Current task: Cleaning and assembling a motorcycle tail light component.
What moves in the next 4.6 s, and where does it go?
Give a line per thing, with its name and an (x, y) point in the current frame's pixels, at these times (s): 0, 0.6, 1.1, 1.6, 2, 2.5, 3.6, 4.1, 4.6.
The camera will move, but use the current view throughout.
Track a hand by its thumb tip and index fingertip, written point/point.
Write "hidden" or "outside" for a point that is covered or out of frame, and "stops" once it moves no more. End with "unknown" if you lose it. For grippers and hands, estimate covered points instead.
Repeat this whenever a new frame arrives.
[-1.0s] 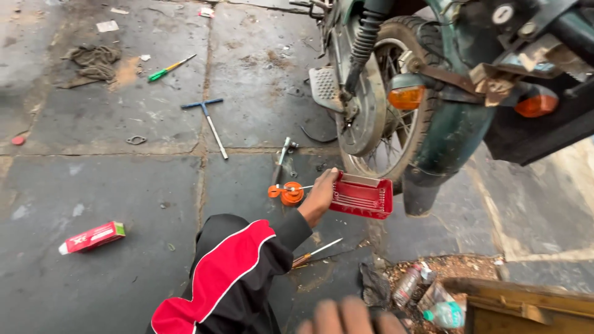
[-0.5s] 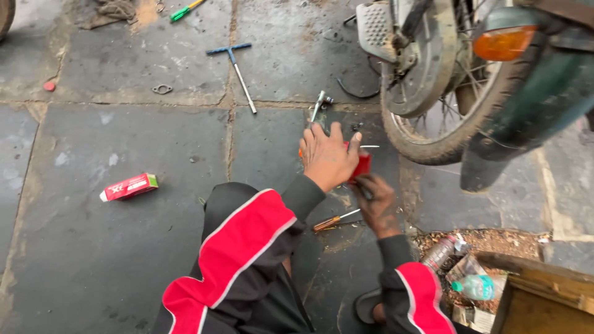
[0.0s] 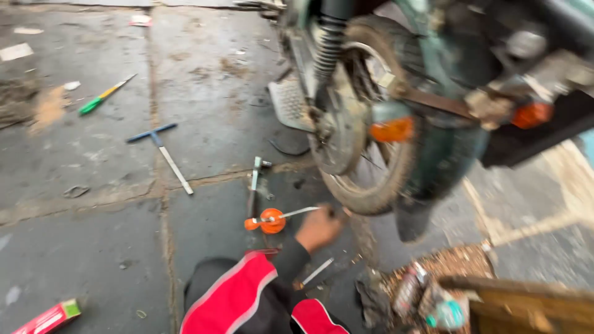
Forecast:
grey cleaning rag: (371, 302) (390, 277) (553, 256) outside (560, 115) (524, 128) (581, 139) (500, 147) (494, 164)
left hand: (348, 210)/(335, 215) (390, 221)/(366, 221) (426, 239)/(401, 225) (420, 237)/(401, 219) (417, 238)/(396, 218) (410, 230)/(388, 214) (410, 241)/(390, 224) (412, 240)/(393, 221) (414, 233)/(392, 217)
right hand: (297, 283)/(300, 273) (387, 249)/(398, 250) (524, 237)/(527, 230) (548, 102)/(575, 74) (569, 89)/(570, 80) (499, 128)/(490, 127) (509, 84)/(553, 69) (553, 84)/(550, 73) (508, 143)/(516, 134)

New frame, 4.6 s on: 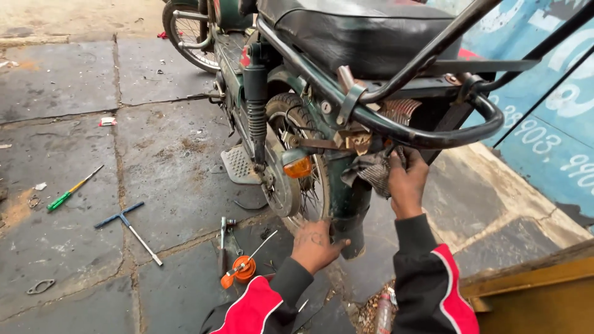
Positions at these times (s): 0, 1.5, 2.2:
grey cleaning rag: (371, 171) (332, 190) (324, 161)
left hand: (347, 241)/(329, 233) (342, 255)/(323, 247) (350, 261)/(331, 249)
right hand: (389, 154)/(393, 146) (352, 151)/(347, 134) (354, 130)/(357, 114)

